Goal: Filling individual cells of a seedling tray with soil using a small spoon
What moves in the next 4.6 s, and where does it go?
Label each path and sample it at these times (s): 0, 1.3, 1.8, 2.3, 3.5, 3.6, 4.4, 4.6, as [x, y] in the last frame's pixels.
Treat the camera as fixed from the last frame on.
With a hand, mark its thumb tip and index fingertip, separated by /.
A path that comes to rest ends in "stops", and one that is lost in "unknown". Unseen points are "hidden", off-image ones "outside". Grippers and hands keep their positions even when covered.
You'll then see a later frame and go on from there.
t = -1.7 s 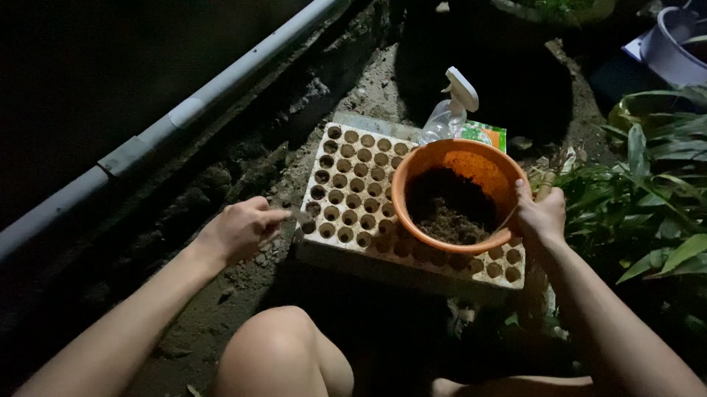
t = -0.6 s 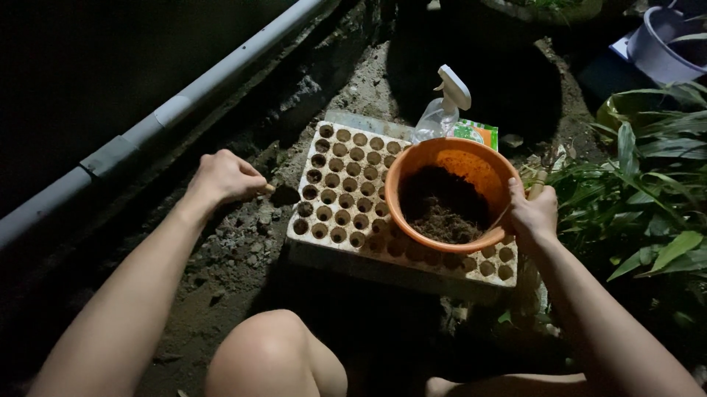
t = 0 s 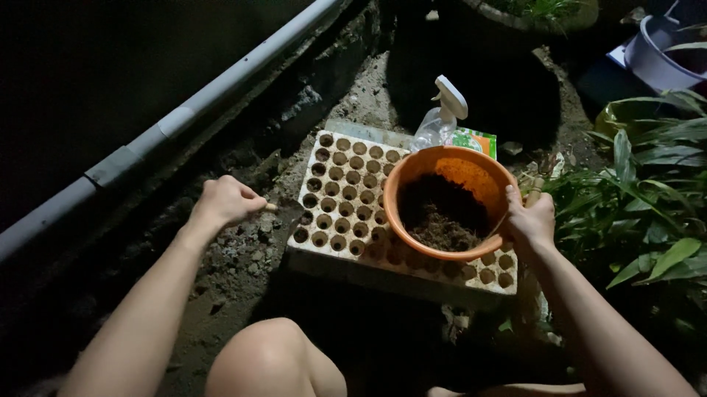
orange plastic bowl of soil: [452, 203] [442, 204] [433, 214] [438, 220] [472, 200] stops
mini trowel with wooden handle: [281, 210] [300, 174] [390, 209] [401, 244] [278, 228] [279, 225] [284, 226] [284, 223]
mini hand rake with wooden handle: [535, 193] [518, 193] [511, 192] [523, 190] [558, 186] stops
left hand: [268, 202]/[263, 202] [285, 172]/[288, 173] [384, 210]/[379, 216] [376, 229]/[384, 224] [253, 220]/[254, 229] [256, 218]/[259, 225] [259, 215]/[266, 220] [265, 215]/[267, 222]
right hand: [511, 188]/[525, 203] [491, 192]/[501, 201] [473, 214]/[479, 204] [486, 216]/[492, 209] [512, 201]/[533, 200] [512, 200]/[533, 201] [513, 198]/[530, 199] [511, 197]/[522, 201]

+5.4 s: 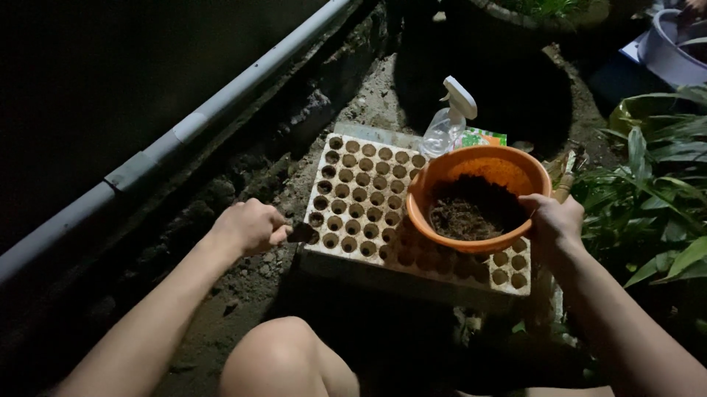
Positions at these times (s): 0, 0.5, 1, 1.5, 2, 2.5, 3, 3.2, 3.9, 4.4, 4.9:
orange plastic bowl of soil: [479, 200] [479, 199] [479, 200] [480, 200] [480, 198] [480, 198] [480, 198] [474, 200] [451, 215] [448, 207] [449, 204]
mini trowel with wooden handle: [295, 232] [289, 234] [290, 228] [299, 217] [298, 212] [300, 197] [306, 195] [333, 183] [413, 239] [403, 231] [393, 216]
mini hand rake with wooden handle: [564, 183] [564, 182] [565, 183] [565, 183] [566, 182] [566, 182] [565, 182] [555, 186] [549, 178] [542, 168] [541, 169]
left hand: [283, 231]/[287, 232] [272, 232]/[271, 233] [267, 224]/[271, 231] [278, 215]/[282, 217] [283, 206]/[285, 210] [283, 195]/[285, 200] [291, 194]/[292, 210] [313, 190]/[313, 189] [390, 228]/[400, 232] [377, 216]/[384, 215] [367, 206]/[373, 207]
right hand: [520, 197]/[535, 194] [522, 196]/[537, 192] [520, 195]/[538, 200] [523, 196]/[538, 193] [523, 195]/[543, 198] [525, 195]/[544, 197] [523, 194]/[544, 197] [511, 209]/[523, 203] [511, 212]/[515, 204] [505, 207]/[512, 198] [504, 207]/[513, 197]

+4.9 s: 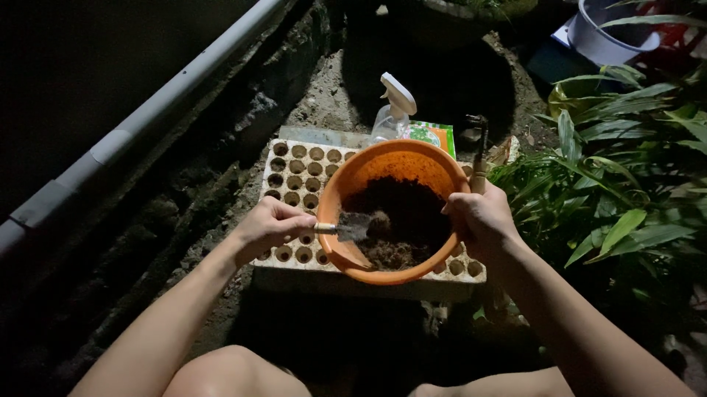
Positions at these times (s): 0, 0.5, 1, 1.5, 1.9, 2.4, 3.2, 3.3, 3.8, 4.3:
orange plastic bowl of soil: [393, 212] [391, 216] [385, 226] [394, 216] [402, 228] [398, 230] [393, 229] stops
mini trowel with wooden handle: [340, 228] [333, 209] [355, 229] [354, 231] [369, 243] [385, 236] [391, 211] [389, 248] [354, 225] [364, 216]
mini hand rake with wooden handle: [478, 168] [474, 166] [458, 179] [468, 177] [473, 195] [475, 197] [470, 194] stops
left hand: [311, 220]/[318, 220] [315, 209]/[320, 217] [322, 235]/[320, 236] [321, 226]/[341, 225] [360, 222]/[362, 230] [383, 233]/[367, 239] [377, 216]/[381, 214] [369, 244]/[378, 254] [334, 223]/[333, 228] [340, 233]/[346, 231]
right hand: [447, 210]/[455, 198] [439, 206]/[445, 191] [425, 214]/[436, 203] [432, 212]/[444, 202] [449, 217]/[459, 211] [450, 219]/[462, 212] [442, 220]/[456, 209] [445, 217]/[456, 209] [448, 220]/[456, 211] [441, 221]/[452, 211]

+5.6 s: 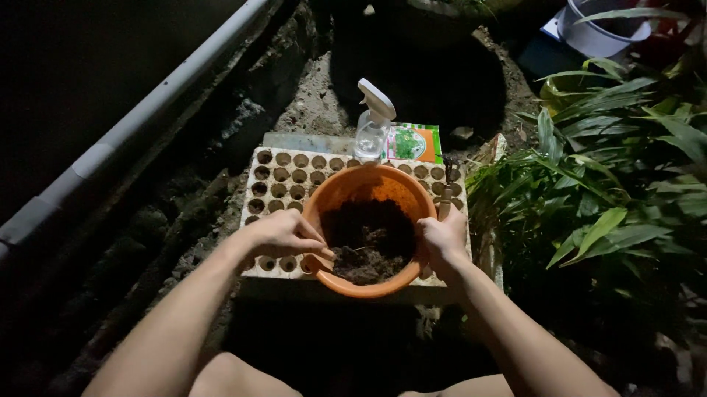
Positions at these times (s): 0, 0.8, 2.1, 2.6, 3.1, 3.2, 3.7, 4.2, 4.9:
orange plastic bowl of soil: [369, 230] [370, 229] [370, 232] [369, 232] [370, 232] [370, 231] [369, 232] [376, 231] [386, 232]
mini trowel with wooden handle: [338, 259] [352, 256] [335, 250] [346, 261] [352, 248] [361, 251] [357, 260] [276, 227] [220, 227]
left hand: [323, 248]/[328, 246] [338, 250]/[346, 244] [316, 245]/[321, 256] [328, 253]/[335, 248] [330, 244]/[336, 239] [343, 249]/[349, 242] [333, 249]/[339, 248] [243, 227]/[255, 226] [202, 228]/[204, 224]
right hand: [419, 219]/[429, 209] [420, 218]/[431, 208] [418, 221]/[431, 210] [419, 221]/[428, 210] [417, 219]/[430, 209] [417, 217]/[430, 206] [421, 218]/[430, 207] [420, 226]/[434, 212] [429, 231]/[439, 219]

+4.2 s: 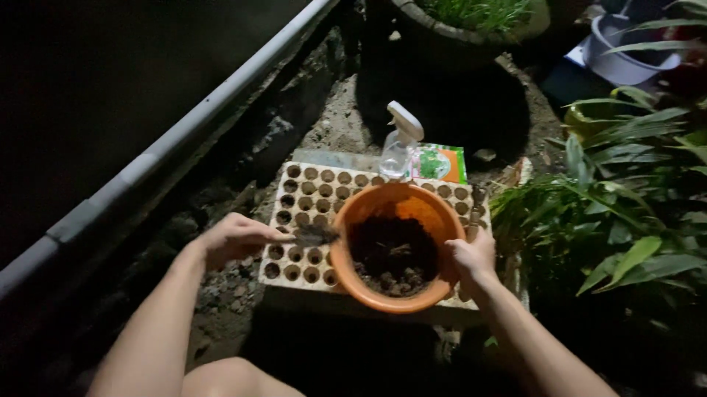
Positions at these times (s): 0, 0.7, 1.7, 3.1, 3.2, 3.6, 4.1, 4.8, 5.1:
mini trowel with wooden handle: [303, 237] [250, 234] [252, 241] [257, 224] [262, 217] [257, 215] [267, 201] [363, 234] [388, 226]
mini hand rake with wooden handle: [474, 219] [477, 223] [477, 225] [478, 225] [477, 224] [477, 225] [473, 222] [467, 220] [463, 208]
left hand: [273, 235]/[283, 235] [233, 235]/[235, 231] [235, 236]/[232, 237] [244, 224]/[244, 224] [246, 222]/[248, 222] [242, 219]/[243, 217] [254, 209]/[254, 203] [344, 239]/[356, 237] [381, 232]/[377, 230]
right hand: [441, 245]/[455, 231] [450, 250]/[460, 239] [448, 247]/[460, 238] [449, 248]/[462, 235] [452, 247]/[464, 235] [453, 247]/[462, 236] [447, 248]/[454, 234] [434, 231]/[445, 227] [428, 229]/[440, 225]

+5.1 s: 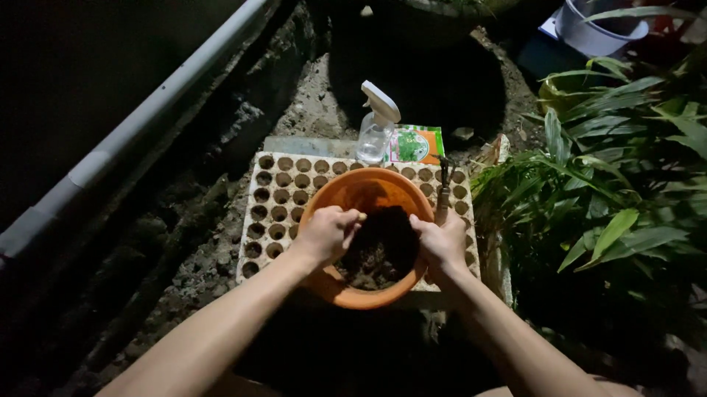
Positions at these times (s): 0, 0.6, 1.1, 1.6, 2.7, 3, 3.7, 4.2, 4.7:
orange plastic bowl of soil: [366, 237] [376, 229] [411, 215] [407, 219] [406, 219] [412, 221] [420, 230] stops
mini trowel with wooden handle: [367, 218] [353, 218] [371, 221] [385, 225] [376, 202] [403, 224] [387, 216] hidden hidden
mini hand rake with wooden handle: [443, 195] [450, 195] [495, 199] [481, 189] [483, 190] [489, 194] [408, 216] [430, 230] [447, 224]
left hand: [360, 225]/[356, 223] [326, 235]/[332, 222] [353, 211]/[365, 218] [379, 220]/[379, 222] [363, 217]/[360, 218] [380, 234]/[392, 237] [370, 214]/[369, 217] [389, 223]/[391, 228] [392, 232]/[406, 235]
right hand: [409, 219]/[421, 214] [409, 217]/[420, 211] [463, 199]/[478, 202] [464, 185]/[458, 194] [465, 191]/[461, 199] [463, 189]/[461, 199] [432, 231]/[424, 218] [443, 232]/[441, 236] [463, 226]/[465, 236]

